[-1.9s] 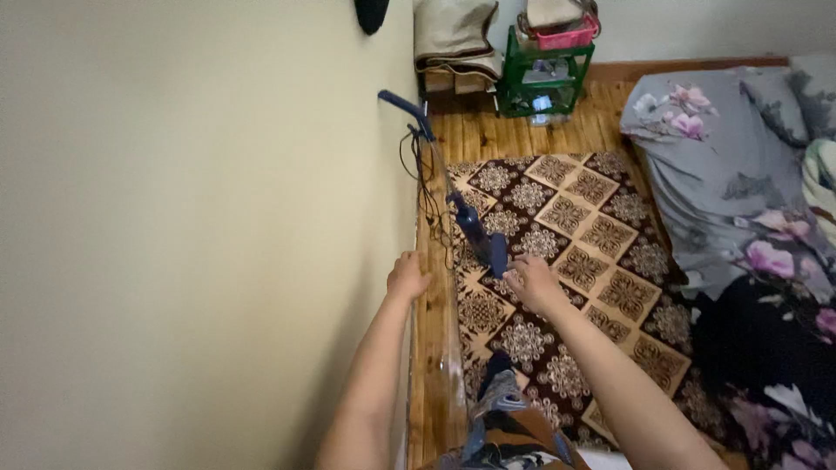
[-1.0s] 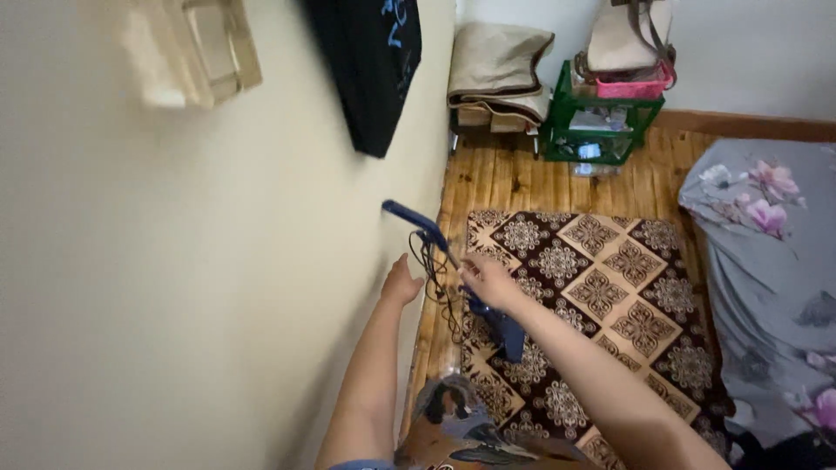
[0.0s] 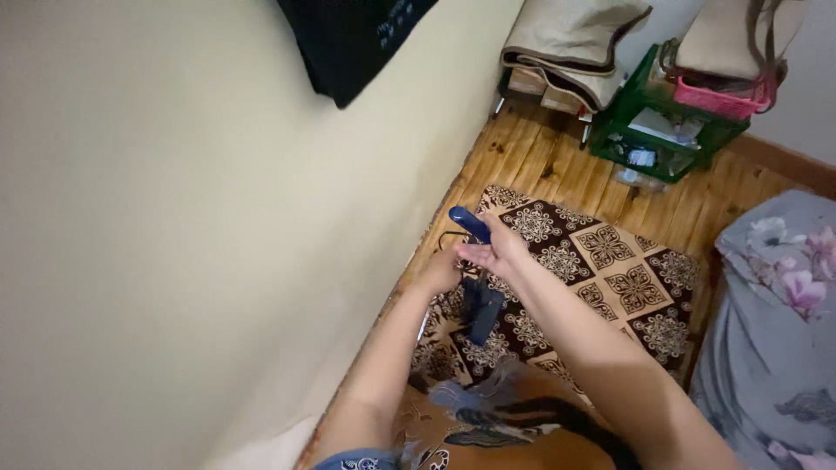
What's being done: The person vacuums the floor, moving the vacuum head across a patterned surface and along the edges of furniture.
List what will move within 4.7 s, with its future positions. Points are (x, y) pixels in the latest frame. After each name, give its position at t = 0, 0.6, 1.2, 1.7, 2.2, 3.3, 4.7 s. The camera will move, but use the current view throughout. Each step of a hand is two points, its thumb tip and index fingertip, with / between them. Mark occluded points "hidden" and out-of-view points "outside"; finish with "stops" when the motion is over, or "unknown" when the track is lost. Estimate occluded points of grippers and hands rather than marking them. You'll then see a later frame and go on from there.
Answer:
blue stick vacuum cleaner: (478, 281) (472, 291) (477, 279) (457, 262) (441, 298) outside outside
black vacuum power cord: (451, 243) (446, 296) (468, 299) (463, 281) (433, 316) outside outside
left hand: (455, 269)/(468, 252) (419, 278)/(417, 270) (450, 303)/(444, 290) (448, 290)/(442, 281) (384, 380)/(376, 377) outside outside
right hand: (490, 213)/(474, 223) (465, 232)/(461, 238) (471, 226)/(477, 226) (472, 226)/(477, 225) (429, 246)/(435, 248) outside outside

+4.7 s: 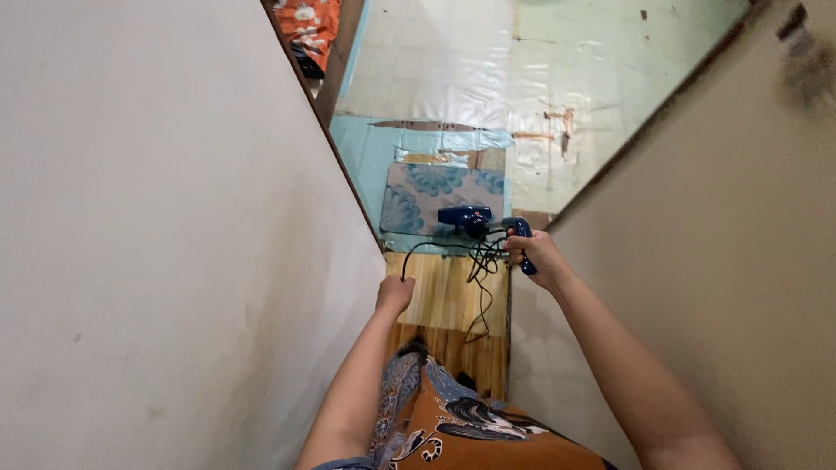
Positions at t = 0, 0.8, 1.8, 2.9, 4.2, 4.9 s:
blue stick vacuum cleaner: (486, 227) (468, 100) (481, 49) (469, 7) (490, 3) (491, 8)
black vacuum power cord: (479, 261) (461, 147) (483, 90) (476, 34) (488, 24) (489, 37)
left hand: (412, 279)/(406, 292) (401, 158)/(395, 172) (435, 77)/(426, 89) (419, 21)/(407, 34) outside/(447, 6) outside/(452, 8)
right hand: (506, 244)/(510, 235) (488, 114)/(489, 109) (508, 69)/(521, 74) (503, 7)/(513, 12) (510, 11)/(514, 17) (512, 31)/(525, 37)

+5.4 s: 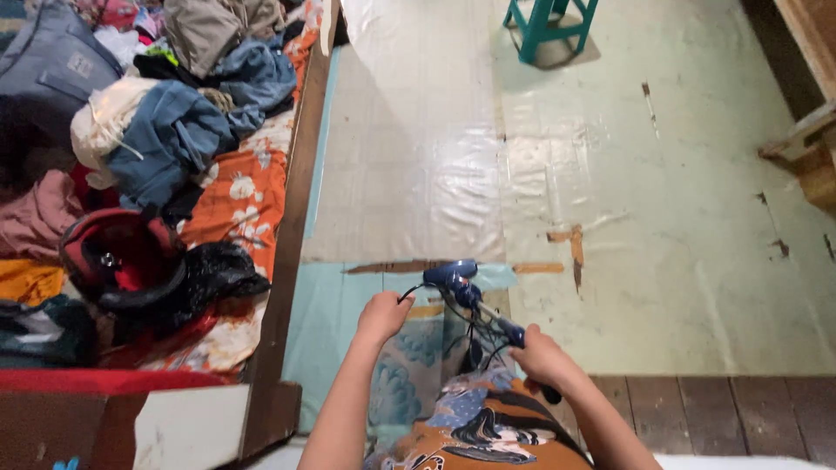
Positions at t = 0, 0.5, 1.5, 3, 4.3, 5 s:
blue stick vacuum cleaner: (475, 303) (476, 319) (439, 208) (411, 27) outside outside
black vacuum power cord: (473, 337) (466, 373) (432, 262) (388, 30) outside outside
left hand: (413, 296)/(400, 313) (408, 368)/(396, 385) (374, 285)/(367, 306) (321, 49)/(317, 61) outside outside
right hand: (511, 351)/(528, 347) (528, 405)/(537, 402) (452, 245)/(462, 248) (424, 64)/(438, 64) outside outside

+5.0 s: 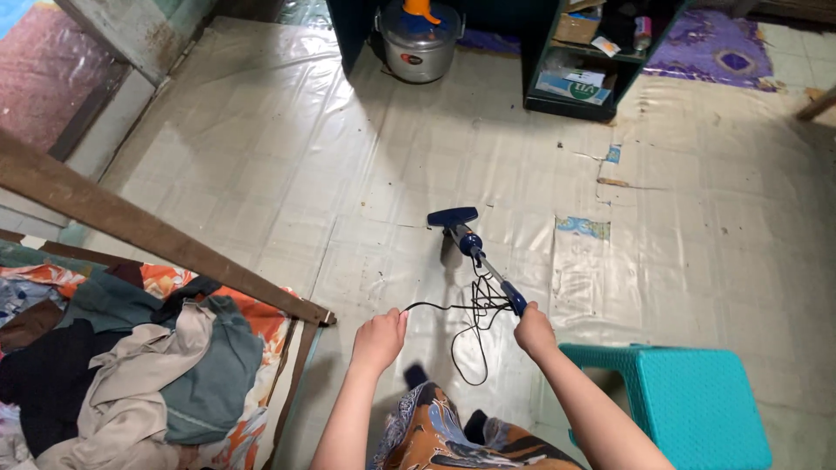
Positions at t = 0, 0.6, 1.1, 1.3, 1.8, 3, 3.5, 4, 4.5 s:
blue stick vacuum cleaner: (477, 253) (440, 169) (442, 115) (452, 91) (457, 57) outside outside (472, 3) (430, 27)
black vacuum power cord: (478, 307) (417, 186) (409, 116) (421, 88) (430, 47) outside outside outside (403, 8)
left hand: (406, 315)/(395, 325) (368, 198)/(360, 210) (353, 130)/(346, 143) (361, 99)/(354, 112) (386, 45)/(377, 55) outside outside outside (359, 1)/(351, 10)
right hand: (529, 322)/(531, 312) (438, 219)/(455, 226) (430, 150)/(441, 163) (444, 130)/(454, 143) (453, 97)/(462, 110) (470, 16)/(478, 27) (494, 8)/(504, 8) (475, 38)/(483, 37) (422, 60)/(432, 59)

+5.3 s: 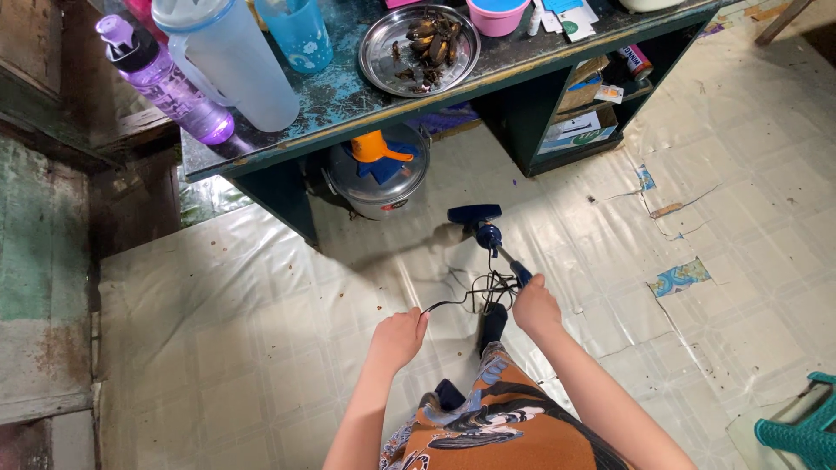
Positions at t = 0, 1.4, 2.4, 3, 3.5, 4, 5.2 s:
blue stick vacuum cleaner: (496, 247) (497, 116) (510, 202) (509, 248) (509, 179) (509, 113) (523, 176)
black vacuum power cord: (485, 291) (483, 135) (512, 236) (494, 288) (507, 226) (511, 147) (538, 210)
left hand: (427, 315)/(415, 324) (443, 201)/(435, 214) (435, 281)/(424, 290) (425, 307)/(414, 315) (437, 275)/(426, 286) (469, 210)/(460, 224) (469, 248)/(459, 258)
right hand: (520, 290)/(536, 287) (518, 142)/(522, 139) (565, 266)/(573, 261) (547, 311)/(557, 301) (546, 240)/(552, 234) (548, 151)/(550, 150) (577, 239)/(587, 239)

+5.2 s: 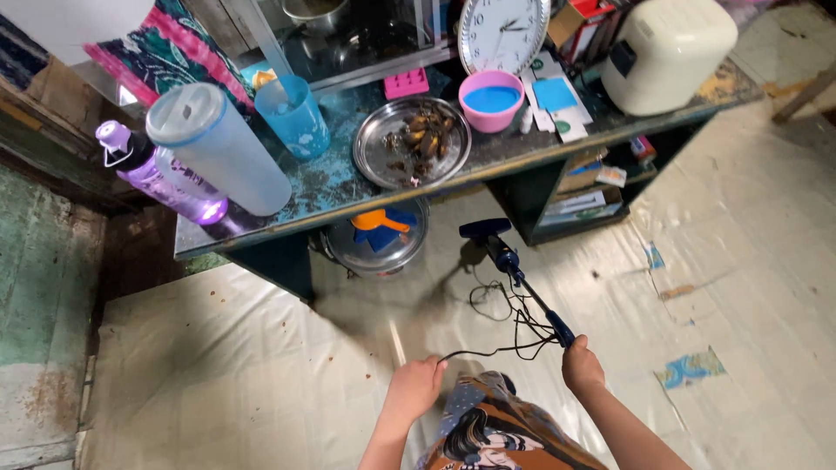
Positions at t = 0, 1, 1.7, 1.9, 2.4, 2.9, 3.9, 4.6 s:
blue stick vacuum cleaner: (515, 272) (518, 324) (509, 213) (506, 204) (508, 223) (516, 308) (513, 303) (502, 213)
black vacuum power cord: (520, 326) (510, 385) (520, 256) (513, 244) (518, 264) (523, 367) (516, 380) (507, 267)
left hand: (444, 364)/(434, 371) (444, 408)/(430, 415) (481, 321)/(472, 334) (481, 319)/(471, 334) (478, 335)/(470, 348) (460, 414)/(450, 425) (447, 442)/(436, 454) (467, 343)/(458, 356)
right hand: (568, 347)/(579, 347) (571, 422)/(577, 408) (555, 267)/(558, 257) (545, 252)/(549, 242) (550, 279)/(557, 267) (560, 376)/(569, 364) (562, 375)/(569, 362) (544, 263)/(549, 252)

